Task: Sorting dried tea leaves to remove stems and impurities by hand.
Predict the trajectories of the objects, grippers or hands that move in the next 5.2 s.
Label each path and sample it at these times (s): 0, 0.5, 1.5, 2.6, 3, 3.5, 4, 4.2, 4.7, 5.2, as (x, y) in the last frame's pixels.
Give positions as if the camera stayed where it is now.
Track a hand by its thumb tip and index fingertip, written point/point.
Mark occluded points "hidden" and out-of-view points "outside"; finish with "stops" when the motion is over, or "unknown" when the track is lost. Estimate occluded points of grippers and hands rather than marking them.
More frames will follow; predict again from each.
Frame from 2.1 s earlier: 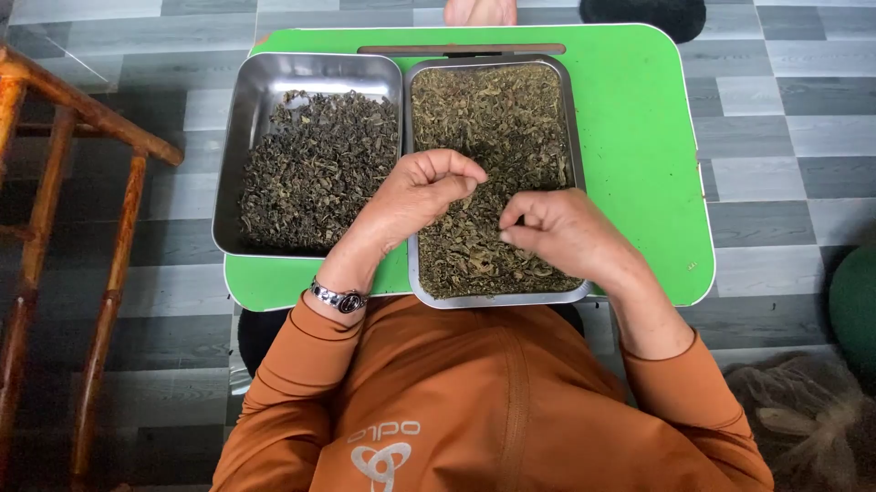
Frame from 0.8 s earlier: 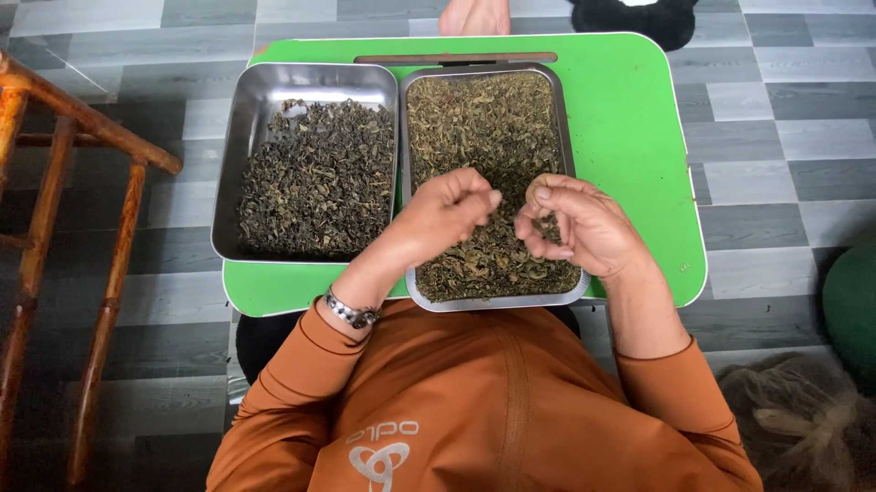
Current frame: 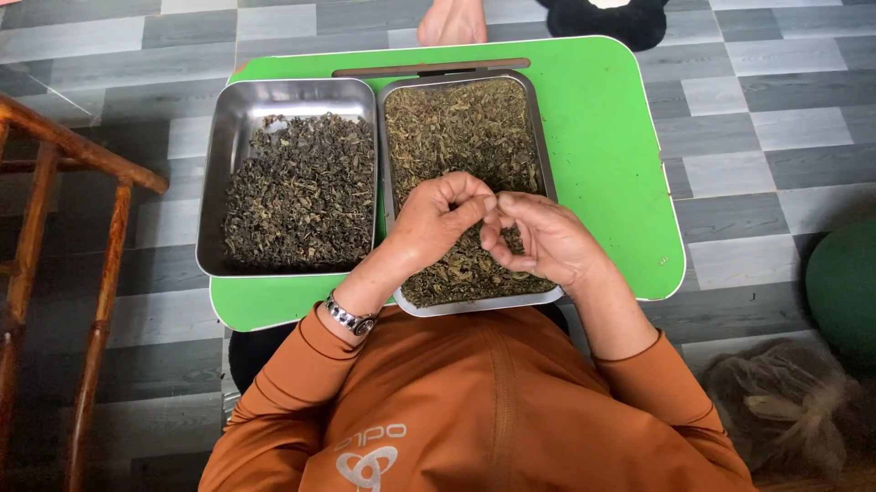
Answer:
left hand: (493, 200)/(502, 203) (461, 181)/(467, 184) (465, 227)/(468, 214) (433, 179)/(434, 177) (428, 182)/(437, 176) (417, 175)/(438, 177) (421, 185)/(444, 182) (424, 186)/(445, 183) (361, 150)/(400, 147) (157, 148)/(236, 94)
right hand: (504, 198)/(490, 219) (517, 188)/(506, 217) (508, 209)/(497, 220) (498, 216)/(485, 226) (480, 214)/(473, 220) (469, 223)/(467, 221) (477, 208)/(468, 210) (482, 201)/(468, 203) (473, 171)/(462, 170) (286, 118)/(290, 127)

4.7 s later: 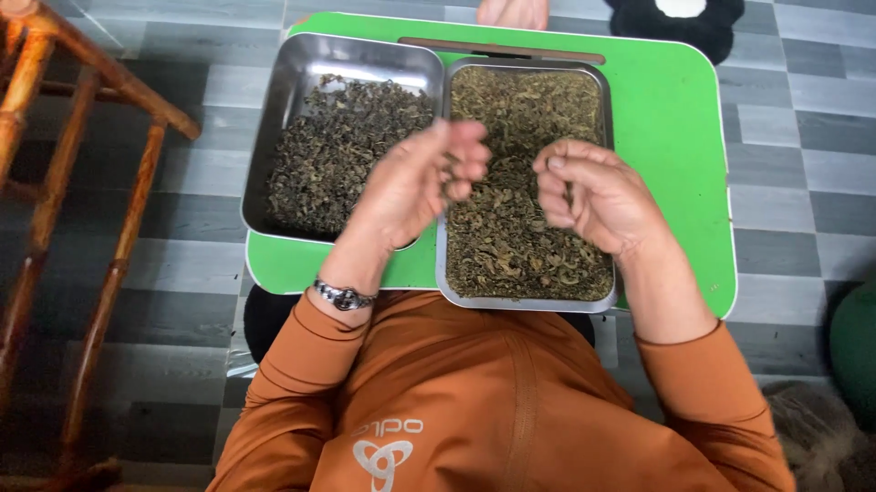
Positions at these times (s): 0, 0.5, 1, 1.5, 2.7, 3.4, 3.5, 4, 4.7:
left hand: (441, 126)/(478, 129) (245, 92)/(322, 46) (227, 139)/(220, 120) (252, 174)/(256, 136) (409, 187)/(415, 168) (515, 226)/(520, 197) (518, 219)/(520, 215) (536, 220)/(536, 225) (543, 192)/(547, 202)
right hand: (551, 166)/(539, 163) (385, 80)/(368, 91) (624, 166)/(646, 154) (601, 207)/(610, 204) (575, 210)/(535, 229) (582, 214)/(569, 211) (577, 218)/(568, 215) (579, 220)/(575, 216) (582, 218)/(581, 215)

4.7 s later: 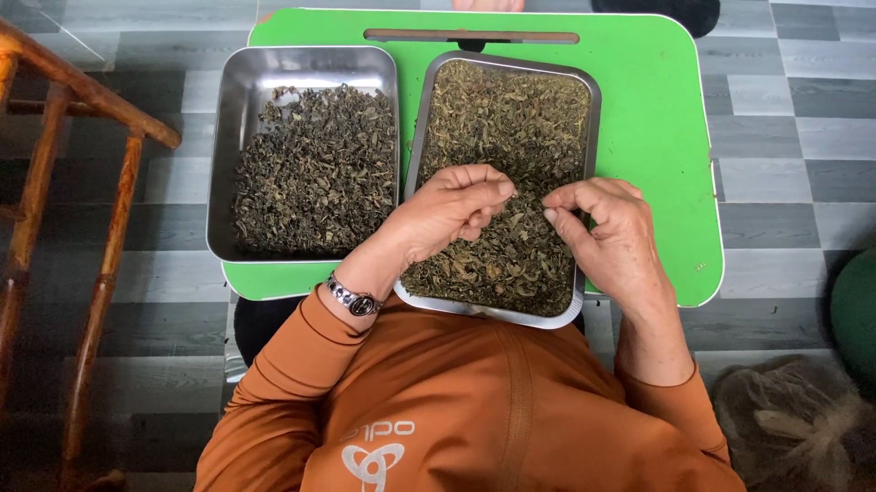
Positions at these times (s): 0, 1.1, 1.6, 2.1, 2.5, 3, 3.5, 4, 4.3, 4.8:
left hand: (506, 186)/(512, 197) (469, 195)/(476, 208) (485, 220)/(492, 209) (476, 169)/(493, 182) (449, 160)/(472, 155) (464, 157)/(483, 153) (460, 170)/(477, 171) (483, 197)/(493, 201) (484, 229)/(492, 225) (468, 200)/(473, 211)
right hand: (550, 210)/(548, 207) (581, 189)/(577, 190) (575, 201)/(576, 191) (576, 200)/(565, 185) (533, 203)/(516, 191) (510, 177)/(502, 170) (527, 197)/(516, 199) (533, 208)/(527, 204) (512, 225)/(501, 215) (532, 206)/(514, 191)

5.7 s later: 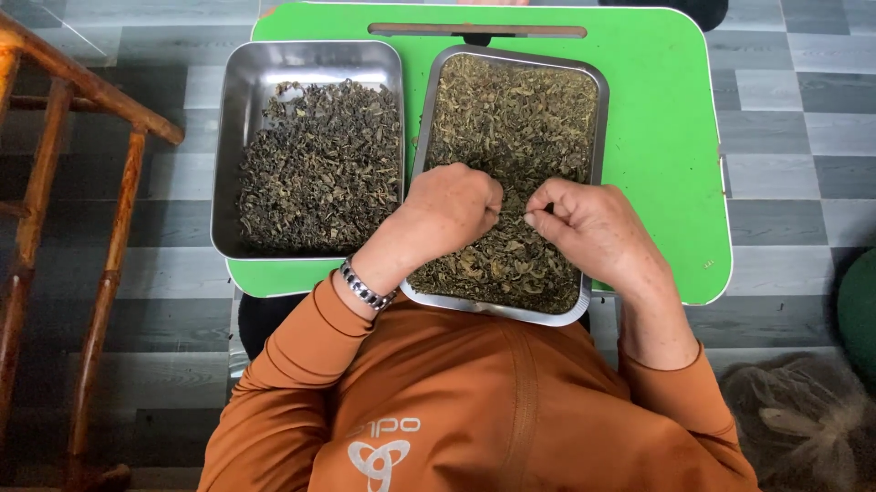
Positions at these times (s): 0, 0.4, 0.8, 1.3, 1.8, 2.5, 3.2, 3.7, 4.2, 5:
left hand: (489, 215)/(491, 222) (482, 174)/(496, 183) (476, 170)/(491, 174) (450, 164)/(467, 153) (454, 166)/(471, 156) (464, 169)/(484, 161) (492, 211)/(496, 218) (497, 186)/(508, 194) (476, 164)/(500, 174) (466, 154)/(484, 162)
right hand: (538, 217)/(530, 214) (530, 224)/(519, 225) (518, 235)/(508, 228) (513, 185)/(494, 186) (495, 214)/(489, 201) (531, 180)/(522, 187) (567, 186)/(551, 177) (561, 191)/(552, 188) (546, 183)/(528, 182) (494, 210)/(484, 206)

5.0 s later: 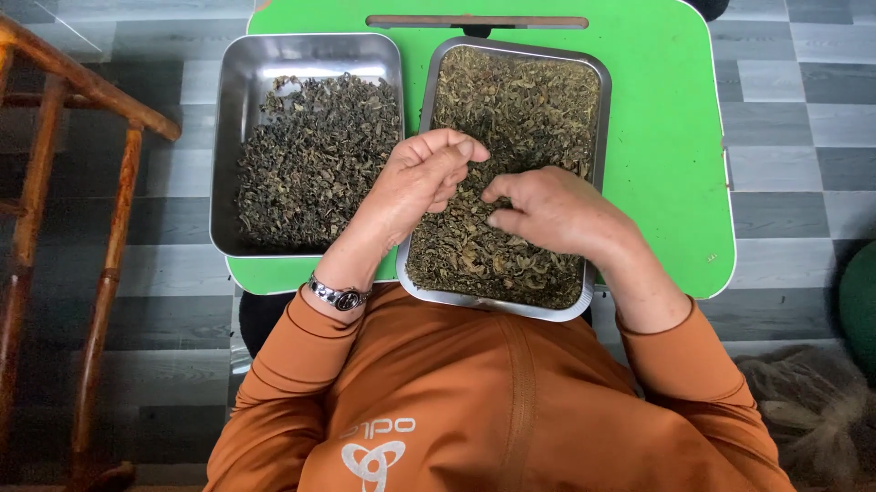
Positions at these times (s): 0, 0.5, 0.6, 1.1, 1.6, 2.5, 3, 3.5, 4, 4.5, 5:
left hand: (467, 148)/(486, 156) (469, 149)/(490, 158) (468, 148)/(489, 158) (464, 147)/(479, 152) (447, 156)/(458, 154) (477, 183)/(478, 190) (456, 134)/(461, 136) (446, 142)/(461, 131) (444, 141)/(467, 129) (437, 144)/(464, 131) (474, 193)/(468, 187)
right hand: (496, 205)/(485, 201) (507, 186)/(502, 200) (510, 184)/(504, 202) (514, 182)/(498, 181) (510, 201)/(499, 198) (537, 198)/(530, 187) (493, 180)/(486, 170) (477, 199)/(462, 193) (499, 168)/(491, 185) (533, 181)/(521, 183) (529, 188)/(519, 188)

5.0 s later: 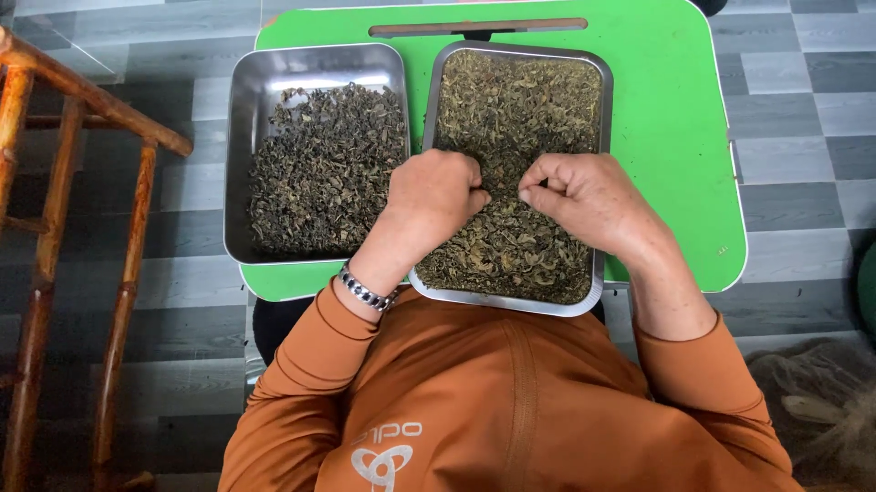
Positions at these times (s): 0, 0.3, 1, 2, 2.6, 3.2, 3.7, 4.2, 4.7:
left hand: (480, 196)/(474, 190) (474, 197)/(476, 199) (471, 143)/(474, 158) (469, 158)/(485, 150) (486, 193)/(489, 197) (489, 156)/(503, 165) (488, 154)/(503, 155) (492, 167)/(504, 160) (493, 167)/(505, 160)
right hand: (534, 188)/(524, 189) (535, 189)/(527, 190) (492, 201)/(475, 198) (563, 164)/(544, 162) (568, 176)/(548, 173) (537, 209)/(527, 215) (532, 186)/(522, 205) (514, 204)/(501, 212) (542, 181)/(530, 190)

